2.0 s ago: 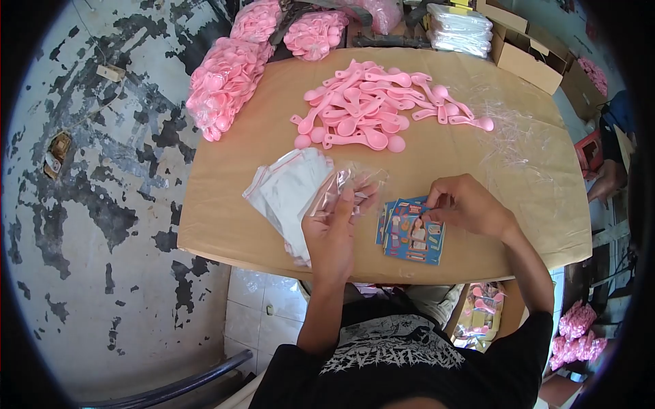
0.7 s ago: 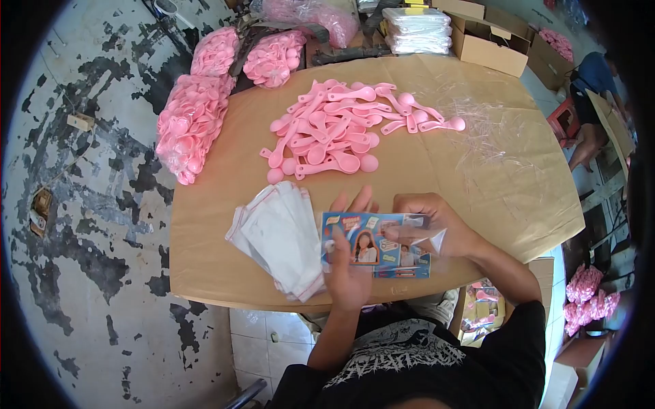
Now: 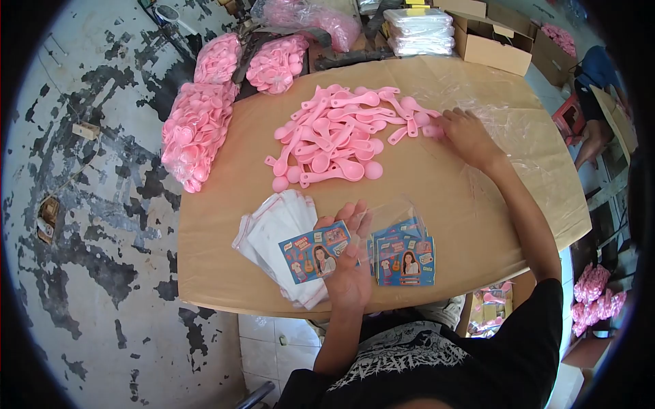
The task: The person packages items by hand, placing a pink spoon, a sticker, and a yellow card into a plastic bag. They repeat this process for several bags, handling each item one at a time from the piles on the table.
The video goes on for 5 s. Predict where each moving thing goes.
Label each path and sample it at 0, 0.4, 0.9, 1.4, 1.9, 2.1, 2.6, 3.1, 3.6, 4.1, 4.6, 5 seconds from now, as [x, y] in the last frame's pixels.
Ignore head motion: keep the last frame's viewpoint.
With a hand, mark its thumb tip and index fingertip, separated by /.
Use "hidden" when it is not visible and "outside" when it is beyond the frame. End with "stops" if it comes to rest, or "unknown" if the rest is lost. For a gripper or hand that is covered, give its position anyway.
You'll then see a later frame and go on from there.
clear plastic bag: [348, 240] [333, 240] [377, 216] [385, 228] [390, 243] [395, 248] [378, 249] [399, 227] [401, 236] [409, 244] [409, 250] [456, 246]
blue picture card with yellow back: [316, 252] [307, 254] [359, 218] [401, 250] [398, 271] [400, 276] [392, 278] [403, 253] [405, 251] [411, 254] [411, 264] [459, 264]
pink plastic spoon: [433, 131] [434, 173] [365, 237] [380, 223] [396, 246] [402, 251] [382, 253] [406, 230] [399, 223] [404, 223] [404, 228] [450, 232]
left hand: [355, 250]/[328, 214] [340, 247]/[311, 216] [345, 248]/[345, 202] [394, 249]/[388, 215] [368, 229]/[362, 197] [374, 233]/[367, 201] [349, 234]/[357, 211] [370, 209]/[374, 182] [370, 213]/[378, 194] [378, 226]/[389, 214] [393, 239]/[384, 232] [366, 286]/[357, 257]
right hand: [443, 130]/[438, 119] [465, 162]/[454, 150] [411, 193]/[404, 188] [384, 179]/[370, 147] [391, 200]/[374, 181] [392, 211]/[378, 194] [484, 124]/[477, 123] [431, 206]/[415, 188] [411, 218]/[394, 207] [427, 213]/[412, 213] [438, 217]/[429, 222] [467, 253]/[450, 231]

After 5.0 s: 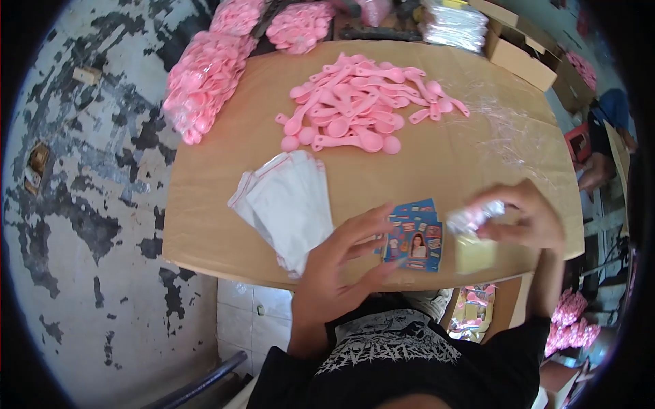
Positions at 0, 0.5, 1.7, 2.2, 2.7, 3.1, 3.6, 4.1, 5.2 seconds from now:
clear plastic bag: hidden [302, 219] [357, 203] [365, 191] [404, 219] [388, 231] [378, 209] [375, 215] [344, 226]
blue picture card with yellow back: [414, 244] [414, 244] [418, 201] [408, 212] [386, 223] [354, 240] [346, 220] [347, 222] [303, 250]
pink plastic spoon: [448, 98] [448, 98] [448, 98] [448, 98] [448, 98] [448, 98] [465, 75] [438, 207] [449, 123]
left hand: [384, 263]/[381, 229] [309, 257]/[304, 240] [345, 211]/[335, 188] [374, 198]/[368, 181] [422, 220]/[389, 172] [416, 245]/[394, 208] [381, 217]/[352, 188] [381, 222]/[350, 193] [355, 244]/[302, 225]
right hand: [484, 244]/[471, 218] [329, 225]/[337, 218] [431, 201]/[426, 197] [428, 210]/[417, 204] [423, 212]/[421, 210] [436, 190]/[436, 188] [480, 96]/[478, 90] [474, 198]/[459, 201] [468, 171]/[459, 170]

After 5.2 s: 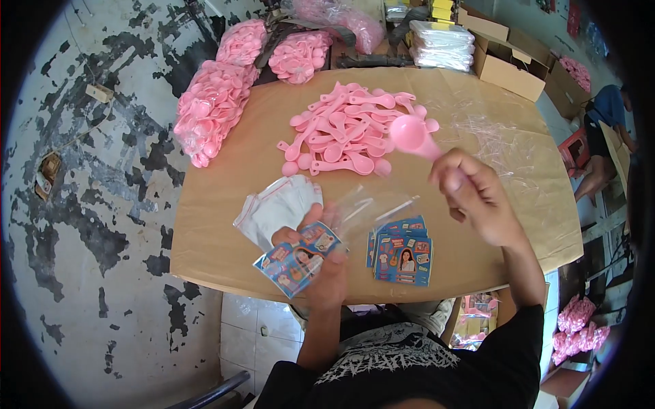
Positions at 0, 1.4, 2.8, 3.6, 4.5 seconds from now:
clear plastic bag: [333, 237] [402, 225] [409, 219] [416, 235] [416, 249]
blue picture card with yellow back: [298, 259] [409, 256] [412, 251] [416, 247] [416, 264]
pink plastic spoon: [422, 143] [415, 227] [418, 218] [418, 215] [421, 230]
left hand: [342, 253]/[296, 237] [379, 216]/[384, 194] [381, 198]/[380, 171] [394, 216]/[404, 201] [394, 261]/[389, 223]
right hand: [438, 184]/[431, 184] [417, 192]/[408, 174] [423, 225]/[412, 203] [434, 208]/[421, 199] [434, 249]/[421, 217]

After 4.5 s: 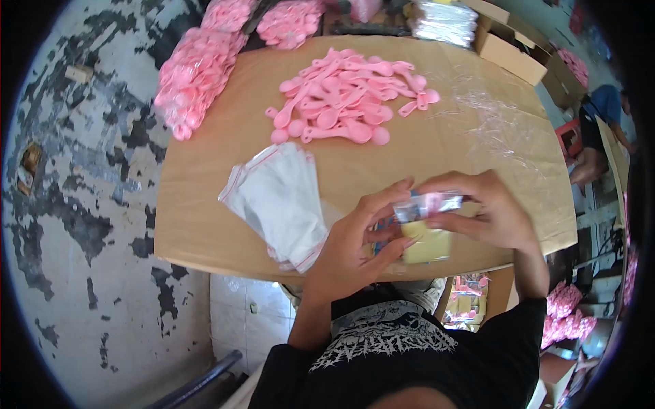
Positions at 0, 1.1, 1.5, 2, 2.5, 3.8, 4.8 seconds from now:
clear plastic bag: hidden [336, 182] [328, 207] [355, 206] [330, 180] [336, 199] [353, 197]
blue picture card with yellow back: [412, 242] [412, 242] [412, 242] [412, 242] [400, 204] [398, 180] [376, 196]
clear plastic bag: hidden [346, 186] [340, 217] [345, 198] [351, 179] stops
left hand: [402, 238]/[397, 195] [292, 247]/[283, 228] [313, 253]/[311, 238] [370, 249]/[360, 216] [319, 188]/[325, 166] [312, 189]/[325, 168] [356, 190]/[367, 170]
right hand: [443, 226]/[430, 190] [349, 172]/[349, 175] [344, 184]/[337, 187] [397, 220]/[385, 211] [420, 201]/[418, 193] [416, 180]/[406, 177] [396, 197]/[382, 187]

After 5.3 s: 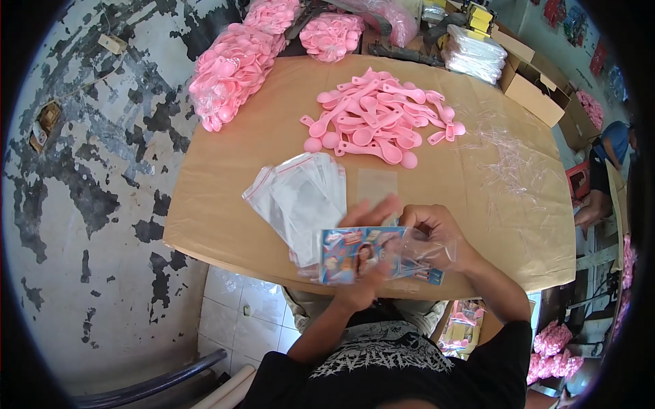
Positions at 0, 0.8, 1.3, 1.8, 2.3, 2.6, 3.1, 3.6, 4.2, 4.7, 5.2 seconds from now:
clear plastic bag: [385, 254] [276, 235] [295, 235] [315, 244] [432, 156] [411, 129] [407, 199] [415, 229] [407, 230] [401, 224] [395, 235]
blue picture card with yellow back: [358, 255] [241, 245] [254, 243] [272, 245] [374, 155] [389, 138] [411, 210] [414, 258] [403, 262] [397, 258] [391, 264]
pink plastic spoon: [372, 149] [391, 122] [343, 204] [329, 231] [472, 147] [428, 113] [404, 186] [415, 234] [407, 234] [400, 236] [394, 243]
left hand: [383, 255]/[369, 204] [269, 236]/[247, 203] [281, 234]/[266, 198] [307, 240]/[301, 219] [328, 237]/[327, 182] [415, 241]/[356, 171] [411, 220]/[399, 186] [391, 219]/[400, 193] [394, 200]/[397, 186] [377, 203]/[383, 178] [382, 223]/[385, 190]
right hand: [390, 245]/[394, 241] [380, 139]/[386, 141] [361, 203]/[356, 199] [367, 236]/[351, 218] [477, 161]/[463, 146] [441, 128]/[452, 133] [418, 165]/[427, 158] [420, 182]/[408, 157] [413, 188]/[410, 174] [438, 186]/[434, 166] [404, 203]/[403, 188]

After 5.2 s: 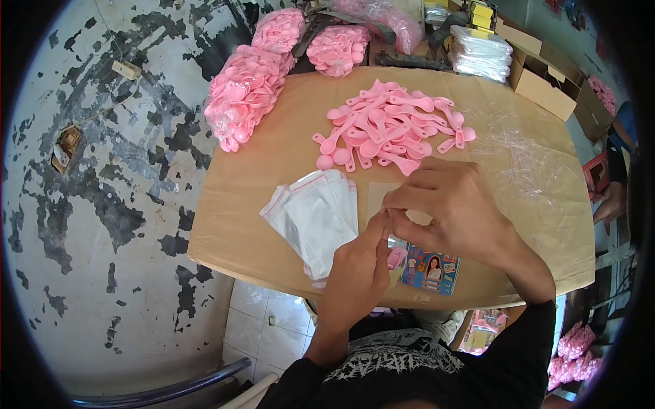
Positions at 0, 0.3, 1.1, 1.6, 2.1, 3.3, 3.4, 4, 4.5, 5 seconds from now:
clear plastic bag: [394, 251] [394, 248] [391, 264] [400, 240] [450, 238] [434, 273] [432, 275] [438, 270] [506, 317] hidden
blue picture card with yellow back: [392, 278] [394, 276] [394, 289] [404, 267] [450, 263] [434, 283] [431, 285] [440, 282] [510, 317] hidden
pink plastic spoon: [395, 258] [401, 258] [398, 267] [405, 240] [443, 239] [435, 243] [434, 242] [441, 248] hidden hidden
left hand: [383, 239]/[386, 207] [372, 227]/[387, 201] [367, 241]/[383, 212] [363, 213]/[378, 186] [413, 211]/[422, 195] [398, 247]/[418, 246] [397, 249]/[415, 250] [428, 280]/[417, 267] [325, 283]/[310, 257] [339, 278]/[330, 255]
right hand: [401, 220]/[399, 205] [483, 199]/[472, 183] [458, 169]/[454, 171] [514, 156]/[507, 140] [449, 227]/[441, 210] [459, 242]/[448, 245] [460, 242]/[448, 246] [441, 254]/[432, 242] [476, 243]/[475, 231] [353, 245]/[352, 212]

